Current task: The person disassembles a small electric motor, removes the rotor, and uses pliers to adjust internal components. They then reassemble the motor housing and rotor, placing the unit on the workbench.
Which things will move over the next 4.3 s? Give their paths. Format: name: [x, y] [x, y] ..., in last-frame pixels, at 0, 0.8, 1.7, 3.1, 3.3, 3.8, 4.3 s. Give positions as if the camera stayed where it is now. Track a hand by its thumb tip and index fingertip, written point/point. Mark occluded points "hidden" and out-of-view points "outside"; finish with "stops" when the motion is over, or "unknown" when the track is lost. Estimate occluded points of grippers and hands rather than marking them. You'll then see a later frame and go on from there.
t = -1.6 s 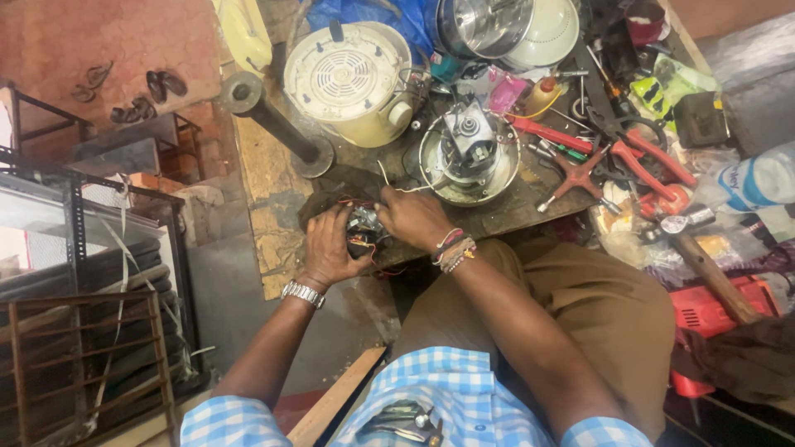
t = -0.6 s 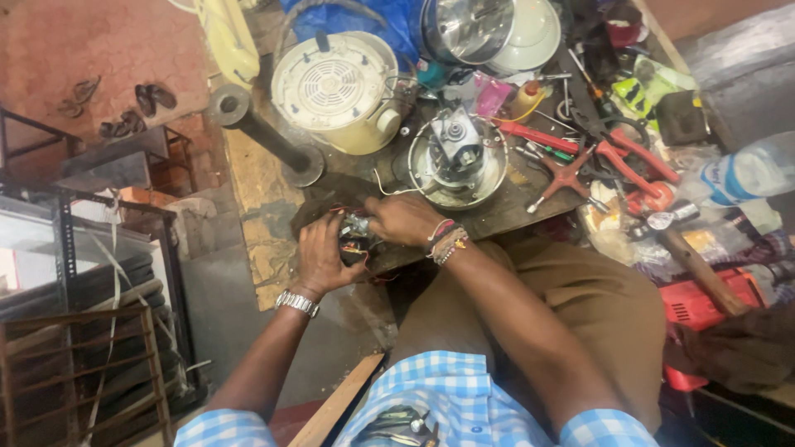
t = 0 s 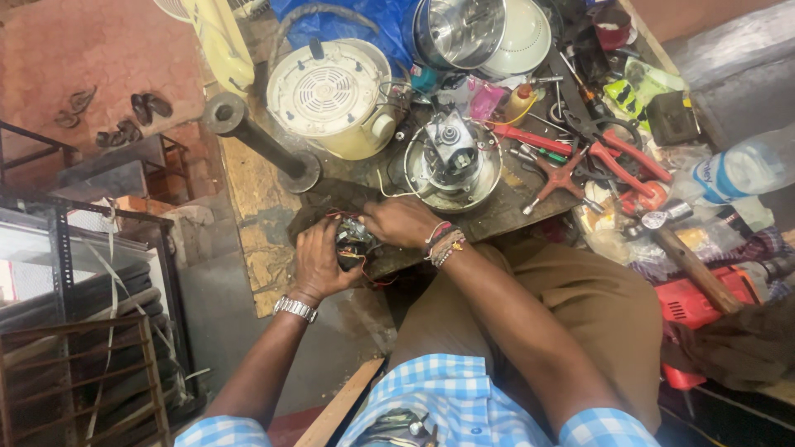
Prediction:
small electric motor with red and white wires: [353, 241] [354, 239] [355, 236] [340, 216] stops
left hand: [361, 263]/[336, 215] [361, 263]/[337, 216] [364, 262]/[336, 207] [389, 248]/[396, 229] [395, 243]/[402, 230] [376, 254]/[359, 228] [399, 235]/[396, 234]
right hand: [366, 223]/[377, 217] [369, 226]/[373, 211] [374, 237]/[384, 229] [493, 257]/[501, 243] [494, 257]/[499, 243] [497, 255]/[500, 238] [493, 262]/[496, 245]

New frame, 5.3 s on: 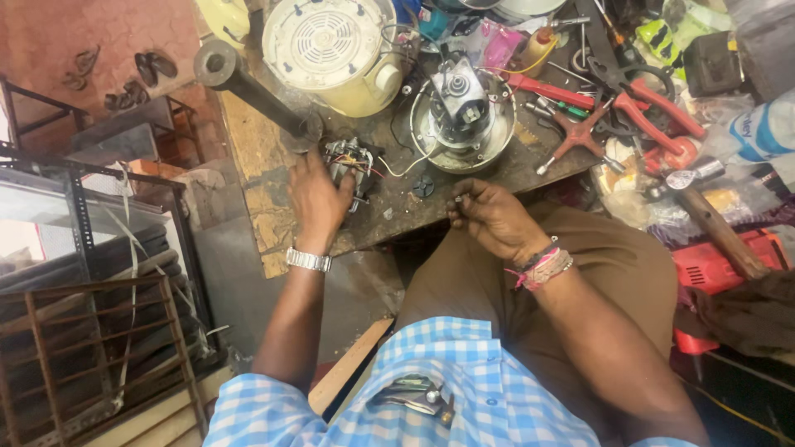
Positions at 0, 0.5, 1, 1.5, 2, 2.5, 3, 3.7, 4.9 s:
left hand: [350, 175]/[313, 145] [379, 185]/[325, 132] [362, 206]/[317, 149] [362, 206]/[327, 142] [363, 208]/[330, 141] [360, 207]/[331, 136] [359, 193]/[343, 115] [362, 191]/[339, 115] [363, 188]/[336, 117]
right hand: [464, 200]/[457, 194] [450, 196]/[449, 192] [410, 204]/[409, 197] [392, 188]/[391, 185] [387, 189]/[387, 187] [388, 189]/[386, 187] [387, 184]/[385, 186] [384, 180]/[387, 176] [389, 175]/[388, 168]

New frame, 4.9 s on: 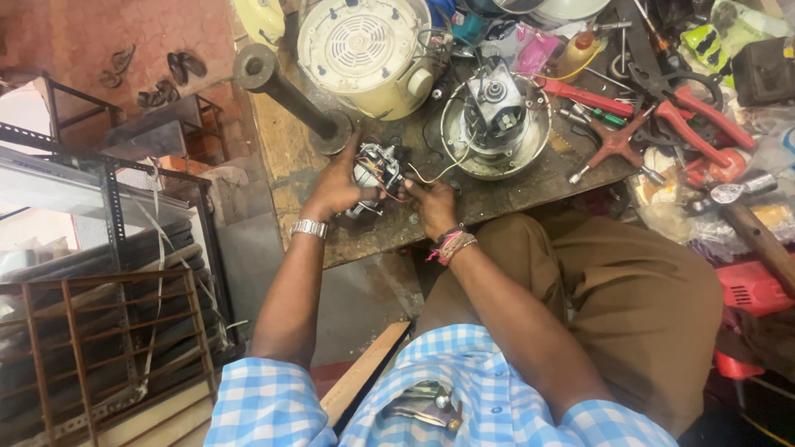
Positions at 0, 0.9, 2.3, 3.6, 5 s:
small electric motor with red and white wires: [376, 173] [379, 176] [386, 191] [381, 182] [381, 185]
left hand: [382, 196]/[358, 125] [379, 199]/[364, 125] [405, 223]/[396, 182] [395, 203]/[394, 192] [403, 208]/[395, 198]

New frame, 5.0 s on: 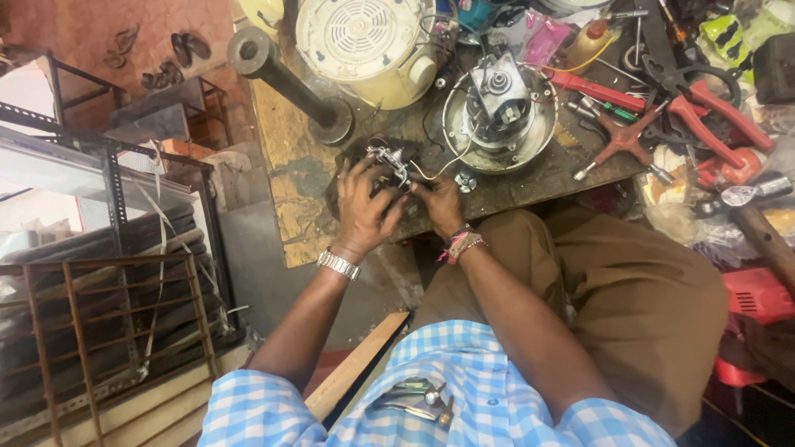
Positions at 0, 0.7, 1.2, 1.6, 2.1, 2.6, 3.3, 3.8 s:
left hand: [404, 201]/[397, 191] [404, 200]/[399, 191] [400, 207]/[402, 193] [396, 212]/[401, 197] [391, 204]/[398, 193] [389, 201]/[397, 194] [390, 193]/[401, 184] [392, 201]/[400, 184]

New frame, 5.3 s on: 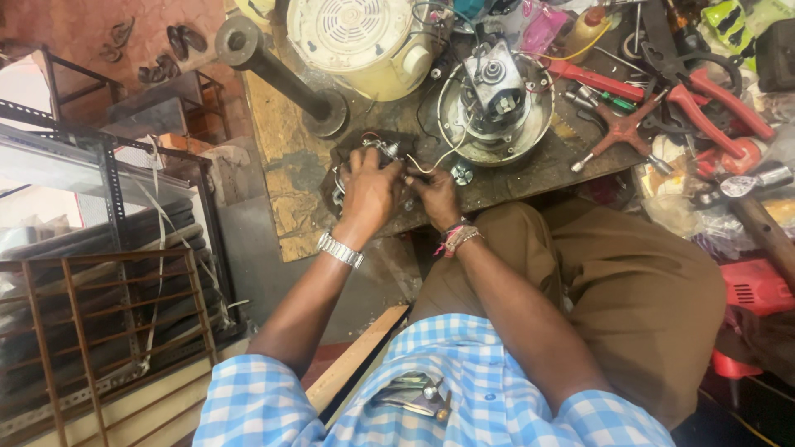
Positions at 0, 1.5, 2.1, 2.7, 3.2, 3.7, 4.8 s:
small electric motor with red and white wires: [374, 166] [372, 170] [372, 168] [371, 168] [370, 166] [369, 173] [361, 180]
left hand: [397, 184]/[402, 167] [384, 172]/[403, 161] [393, 168]/[409, 154] [392, 162]/[405, 148] [398, 171]/[409, 157] [399, 174]/[410, 146] [487, 199]/[527, 225]
right hand: [407, 181]/[407, 169] [407, 173]/[408, 167] [408, 173]/[410, 167] [410, 175]/[411, 162] [410, 171]/[415, 160] [424, 203]/[426, 190] [470, 248]/[476, 256]

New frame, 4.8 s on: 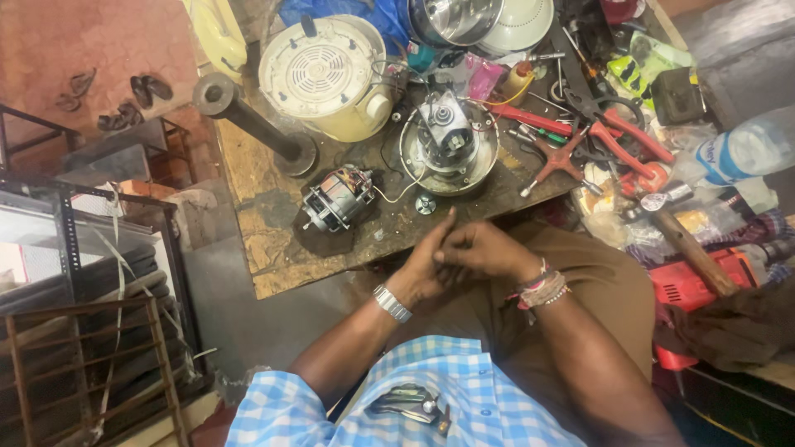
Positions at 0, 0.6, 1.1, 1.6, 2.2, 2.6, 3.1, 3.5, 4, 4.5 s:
motor with square silver bracket and yellow wire: [446, 129] [446, 129] [451, 133] [468, 163] [478, 175] [475, 178] [476, 174] [471, 163] [458, 120] [458, 122]
left hand: [452, 210]/[488, 232] [446, 151]/[416, 105] [466, 148]/[443, 102] [481, 186]/[465, 133] [487, 196]/[477, 144] [485, 198]/[473, 147] [484, 196]/[473, 144] [483, 184]/[470, 133] [472, 138]/[452, 89] [464, 150]/[449, 81]
right hand: [440, 255]/[445, 264] [487, 212]/[498, 201] [486, 210]/[491, 192] [488, 200]/[498, 176] [494, 206]/[502, 182] [493, 207]/[500, 183] [491, 206]/[500, 181] [489, 202]/[499, 178] [485, 203]/[492, 183] [475, 217]/[478, 201]

